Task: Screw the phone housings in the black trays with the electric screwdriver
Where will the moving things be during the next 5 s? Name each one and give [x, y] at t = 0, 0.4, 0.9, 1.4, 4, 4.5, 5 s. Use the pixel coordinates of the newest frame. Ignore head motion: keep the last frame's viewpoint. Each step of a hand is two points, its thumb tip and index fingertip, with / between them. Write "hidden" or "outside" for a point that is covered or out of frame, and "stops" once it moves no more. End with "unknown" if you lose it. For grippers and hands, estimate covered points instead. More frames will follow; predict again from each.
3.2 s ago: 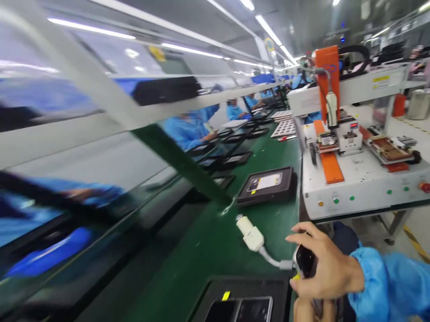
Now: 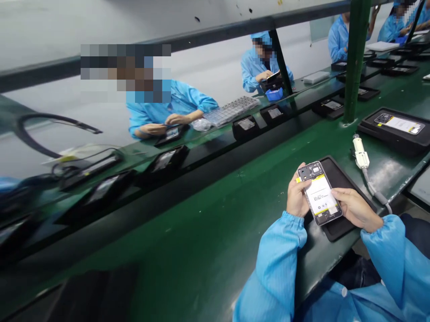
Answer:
phone housing with white battery label: [319, 192] [323, 189] [326, 193] [317, 193] hidden [333, 176] [324, 174]
black foam tray: [336, 199] [336, 199] [331, 199] [321, 203] hidden [325, 196] [325, 196]
left hand: [313, 181]/[304, 163] [302, 167]/[309, 164] [321, 221]/[310, 209] [321, 233]/[303, 214] unknown
right hand: [329, 192]/[323, 195] [331, 190]/[326, 185] [358, 197]/[359, 198] [308, 204]/[318, 197] unknown

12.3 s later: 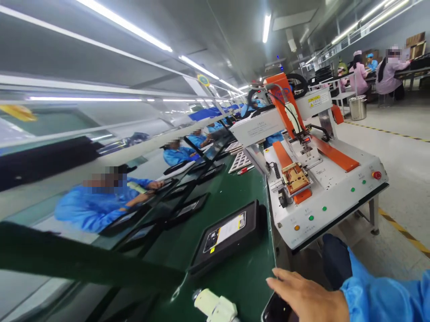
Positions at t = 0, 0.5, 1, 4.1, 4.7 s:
right hand: outside/[272, 270] [351, 184]/[358, 192] [334, 195]/[342, 200] outside outside

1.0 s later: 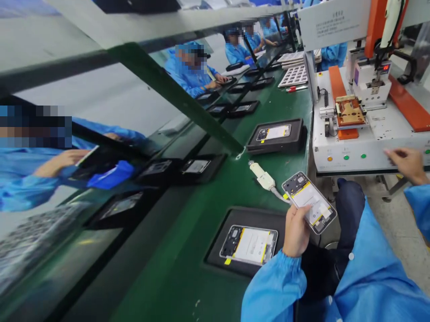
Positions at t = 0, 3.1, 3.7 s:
phone housing with white battery label: [249, 245] [249, 245] [238, 233]
left hand: [312, 205]/[311, 195] [327, 292]/[327, 280] [264, 283]/[244, 278]
right hand: [382, 148]/[385, 157] [297, 215]/[298, 212] [256, 230]/[245, 224]

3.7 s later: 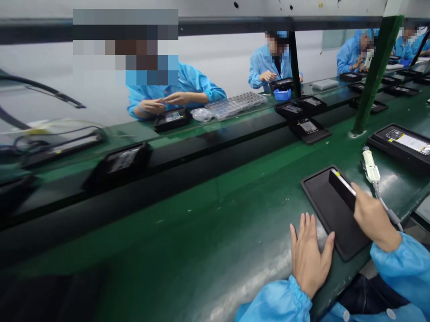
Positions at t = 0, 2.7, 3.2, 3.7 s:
phone housing with white battery label: [343, 188] hidden hidden [373, 198]
left hand: [331, 235]/[316, 216] [299, 160]/[295, 159] unknown
right hand: [356, 199]/[347, 186] [353, 230]/[350, 221] outside [401, 227]/[393, 215]

